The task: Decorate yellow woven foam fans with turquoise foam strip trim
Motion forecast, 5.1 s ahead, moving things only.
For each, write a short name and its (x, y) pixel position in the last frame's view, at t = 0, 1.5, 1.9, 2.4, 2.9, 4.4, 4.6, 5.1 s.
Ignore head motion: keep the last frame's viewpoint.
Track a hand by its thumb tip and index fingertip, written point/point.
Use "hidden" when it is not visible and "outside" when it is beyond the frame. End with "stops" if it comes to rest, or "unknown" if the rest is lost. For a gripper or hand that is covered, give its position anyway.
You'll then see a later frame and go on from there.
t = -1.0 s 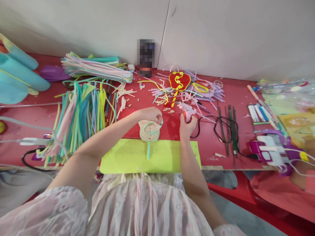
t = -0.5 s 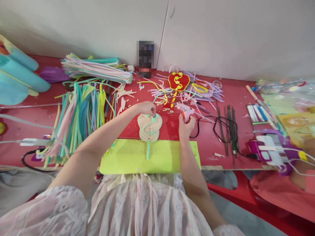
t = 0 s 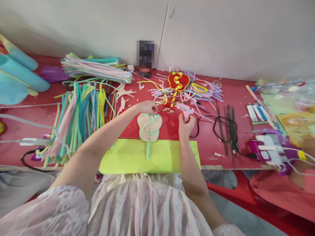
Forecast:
pink hot glue gun: (185, 110) (185, 110) (185, 110) (184, 110) (177, 121) (173, 123) (175, 122) (178, 122)
left hand: (155, 114)/(156, 113) (141, 115)/(141, 114) (142, 121)/(142, 120) (138, 118)/(138, 116) (139, 121)/(138, 120) (143, 125)/(142, 124) (140, 123)/(141, 123) (129, 116)/(130, 116)
right hand: (182, 115)/(188, 115) (181, 115)/(187, 115) (181, 115)/(187, 115) (181, 115)/(187, 115) (173, 126)/(181, 124) (169, 129)/(176, 126) (171, 129)/(178, 127) (173, 128)/(181, 127)

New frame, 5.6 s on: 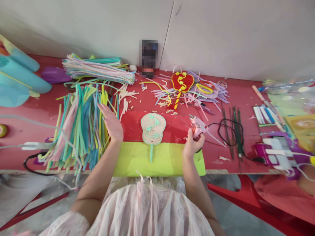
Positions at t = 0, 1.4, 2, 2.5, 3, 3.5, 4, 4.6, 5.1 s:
pale yellow woven fan with turquoise trim and handle: (153, 129) (153, 129) (153, 129) (153, 129) (153, 129) (153, 129) (153, 129) (153, 130) (150, 120)
pink hot glue gun: (198, 125) (201, 125) (202, 125) (202, 126) (203, 126) (203, 125) (202, 125) (191, 126) (191, 126)
left hand: (111, 114)/(101, 103) (147, 127)/(147, 126) (145, 123)/(144, 122) (121, 109)/(122, 103) (70, 109)/(74, 94) (90, 105)/(93, 99) (145, 124)/(141, 121) (145, 125)/(141, 122) unknown
right hand: (191, 130)/(196, 129) (196, 130)/(202, 131) (196, 130)/(202, 131) (197, 130)/(202, 131) (198, 130)/(201, 131) (197, 131)/(202, 131) (197, 131)/(202, 131) (171, 142)/(173, 142) (148, 147)/(149, 143)

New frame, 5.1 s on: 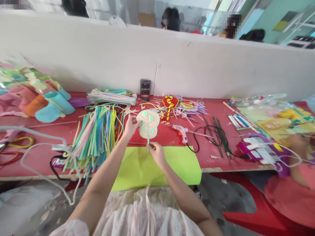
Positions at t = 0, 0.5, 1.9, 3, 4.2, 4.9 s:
pale yellow woven fan with turquoise trim and handle: (149, 125) (151, 101) stops
right hand: (148, 145)/(149, 144) (152, 122)/(151, 121) (154, 120)/(153, 118) (154, 121)/(153, 119) stops

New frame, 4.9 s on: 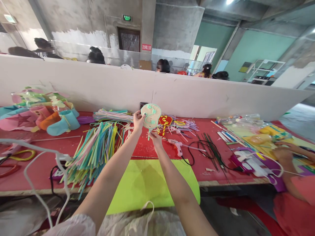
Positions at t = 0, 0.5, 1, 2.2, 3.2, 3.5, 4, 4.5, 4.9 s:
left hand: (145, 115)/(141, 112) (137, 114)/(143, 114) (142, 116)/(142, 114) (143, 114)/(142, 112) (145, 117)/(144, 119) (145, 117)/(143, 119) (141, 116)/(142, 119) unknown
right hand: (149, 134)/(149, 133) (150, 134)/(149, 133) (150, 135)/(149, 134) (149, 136)/(148, 134) (149, 135)/(148, 134) (149, 135)/(148, 135) (151, 135)/(149, 134) (153, 134)/(151, 134) (157, 131)/(156, 130)

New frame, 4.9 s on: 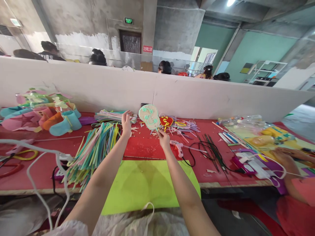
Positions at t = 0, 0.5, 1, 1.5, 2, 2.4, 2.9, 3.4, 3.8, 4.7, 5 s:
pale yellow woven fan with turquoise trim and handle: (150, 117) (149, 121) (149, 121) (149, 121) (149, 120) (148, 122) (147, 127) (150, 133) (147, 134) stops
left hand: (129, 114)/(130, 112) (144, 119)/(144, 120) (142, 120)/(139, 116) (144, 121)/(144, 120) (146, 122)/(145, 122) (144, 122)/(143, 121) (144, 126)/(137, 119) (146, 131)/(146, 131) (144, 134)/(143, 133) stops
right hand: (158, 132)/(156, 131) (153, 136)/(152, 135) (153, 137)/(152, 135) (153, 136)/(152, 135) (152, 136)/(151, 136) (151, 137)/(150, 137) (152, 141)/(151, 139) (156, 138)/(154, 138) (159, 132)/(156, 130) (162, 140)/(161, 135) (153, 138)/(151, 136)

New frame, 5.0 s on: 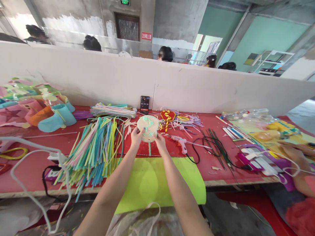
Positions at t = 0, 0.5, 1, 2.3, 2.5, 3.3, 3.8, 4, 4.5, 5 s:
left hand: (145, 129)/(143, 128) (146, 130)/(145, 128) (146, 131)/(144, 130) (145, 131)/(144, 131) (145, 132)/(144, 131) (143, 130)/(141, 126) (145, 132)/(144, 131) (145, 131)/(143, 131) (144, 131)/(140, 131) (145, 131)/(137, 125)
right hand: (154, 134)/(153, 132) (153, 135)/(152, 133) (153, 135)/(152, 133) (160, 133)/(156, 133) (161, 133)/(156, 133) (155, 136)/(156, 133) stops

